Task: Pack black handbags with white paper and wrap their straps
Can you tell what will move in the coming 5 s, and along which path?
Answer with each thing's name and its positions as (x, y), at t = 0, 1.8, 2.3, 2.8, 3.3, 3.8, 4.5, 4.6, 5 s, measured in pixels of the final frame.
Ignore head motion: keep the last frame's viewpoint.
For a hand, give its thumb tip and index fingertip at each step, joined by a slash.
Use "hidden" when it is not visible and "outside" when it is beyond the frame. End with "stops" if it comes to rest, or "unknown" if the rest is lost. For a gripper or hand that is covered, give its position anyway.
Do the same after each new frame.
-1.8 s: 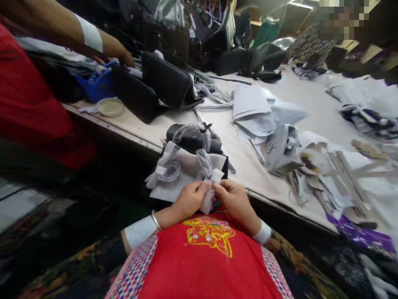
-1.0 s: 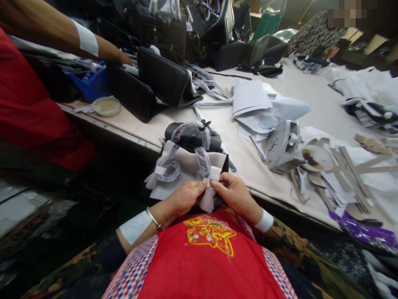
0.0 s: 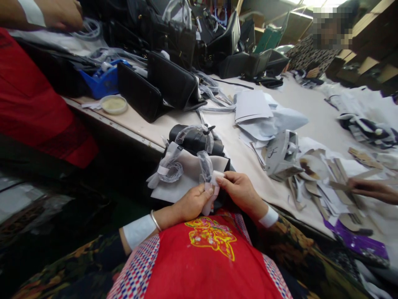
coiled strap with white wrapping: (210, 182) (206, 182) (204, 180) (205, 180) (205, 181) (206, 180) (213, 173) (211, 175) (207, 173)
left hand: (215, 188)/(214, 199) (204, 182)/(207, 200) (207, 183)/(208, 200) (210, 185)/(216, 199) (210, 188)/(216, 198) (211, 190)/(214, 199) (215, 188)/(213, 196) stops
right hand: (217, 178)/(219, 187) (209, 188)/(215, 198) (207, 186)/(213, 195) (208, 187)/(212, 196) (208, 189)/(214, 196) (208, 190)/(216, 197) (209, 184)/(217, 192) (206, 183)/(215, 191) (205, 182)/(210, 189)

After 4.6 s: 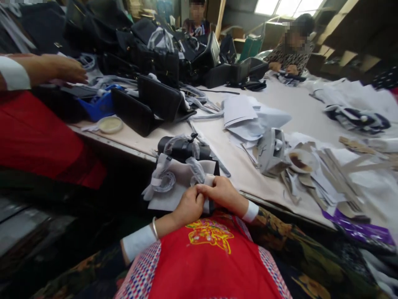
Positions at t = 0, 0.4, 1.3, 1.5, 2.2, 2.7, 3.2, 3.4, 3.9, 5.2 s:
coiled strap with white wrapping: (202, 179) (198, 178) (190, 184) (190, 183) (188, 178) (188, 177) (190, 179) (189, 179) (189, 180) (196, 177)
left hand: (205, 192)/(205, 197) (205, 190)/(206, 197) (197, 192)/(198, 202) (196, 193)/(198, 203) (197, 194)/(197, 197) (196, 195)/(193, 199) (197, 197)/(193, 202) (195, 197)/(194, 200) (194, 187)/(195, 196) (201, 186)/(199, 195)
right hand: (198, 186)/(208, 193) (197, 185)/(203, 192) (192, 198)/(191, 195) (191, 195)/(191, 194) (186, 191)/(186, 195) (191, 192)/(185, 195) (201, 195)/(190, 195) (199, 193)/(189, 195) (201, 189)/(190, 188) (281, 170)/(282, 175)

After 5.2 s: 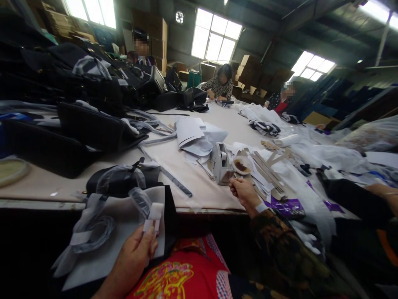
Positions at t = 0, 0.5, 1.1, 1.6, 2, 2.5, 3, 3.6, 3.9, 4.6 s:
left hand: (156, 227)/(157, 237) (154, 232)/(158, 238) (154, 235)/(157, 233) (154, 235)/(157, 232) (154, 234)/(159, 231) (150, 228)/(158, 235) (147, 230)/(159, 237) (160, 228)/(164, 232) (145, 234)/(145, 219) (136, 236)/(136, 221)
right hand: (229, 180)/(231, 184) (150, 240)/(153, 249) (151, 232)/(158, 241) (156, 232)/(159, 238) (157, 233)/(160, 233) (151, 227)/(160, 229) (155, 226)/(156, 231) (153, 227)/(158, 229) (151, 226)/(155, 230) (149, 233)/(155, 221)

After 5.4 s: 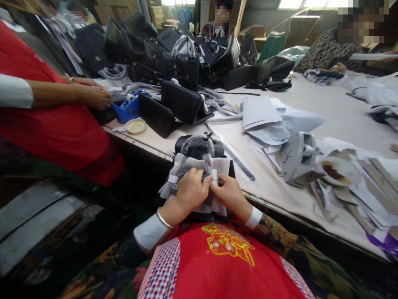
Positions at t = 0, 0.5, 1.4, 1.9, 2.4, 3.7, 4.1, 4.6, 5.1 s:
black handbag: (199, 176) (199, 177) (197, 186) (241, 168) (228, 192) (233, 169) (233, 178) (234, 200) (234, 200)
left hand: (208, 177)/(205, 176) (209, 178)/(211, 182) (171, 176)/(174, 173) unknown
right hand: (210, 183)/(211, 182) (210, 185)/(206, 177) (250, 226)/(229, 204) (271, 243)/(241, 184) (285, 195)/(281, 181) unknown

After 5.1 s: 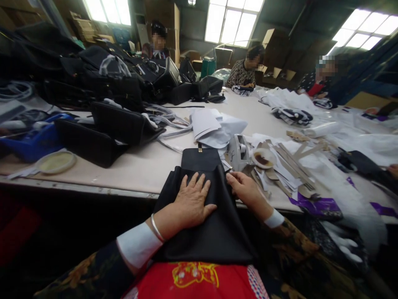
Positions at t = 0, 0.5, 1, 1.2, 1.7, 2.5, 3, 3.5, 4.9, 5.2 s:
black handbag: (204, 211) (205, 212) (197, 177) stops
left hand: (217, 207)/(211, 183) (210, 210)/(207, 184) (201, 211)/(201, 181) (203, 213)/(205, 181) (207, 162)/(210, 161) (225, 142)/(223, 142) (224, 140)/(224, 141) (222, 148)/(223, 149) stops
right hand: (225, 176)/(227, 176) (218, 176)/(221, 164) (198, 195)/(200, 177) (206, 184)/(204, 176) (194, 197)/(195, 171) (202, 183)/(198, 168) (203, 182)/(199, 168) (201, 184)/(199, 169) stops

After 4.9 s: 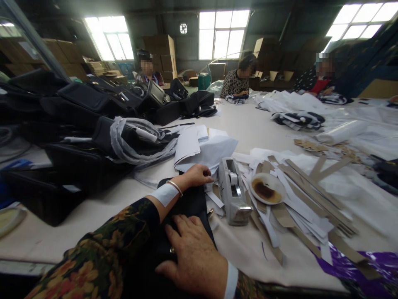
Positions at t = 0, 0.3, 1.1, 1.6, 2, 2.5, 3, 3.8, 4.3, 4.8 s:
white tissue paper sheet: hidden hidden hidden hidden hidden hidden (209, 152) (212, 159) (196, 220) (162, 237)
left hand: (212, 180)/(211, 177) (211, 178)/(210, 177) (209, 176)/(209, 178) (208, 176)/(210, 178) (207, 176)/(210, 178) (207, 175)/(208, 176) (195, 148)/(197, 147) (202, 183)/(206, 183) (166, 169)/(179, 177) (147, 212)/(153, 207)

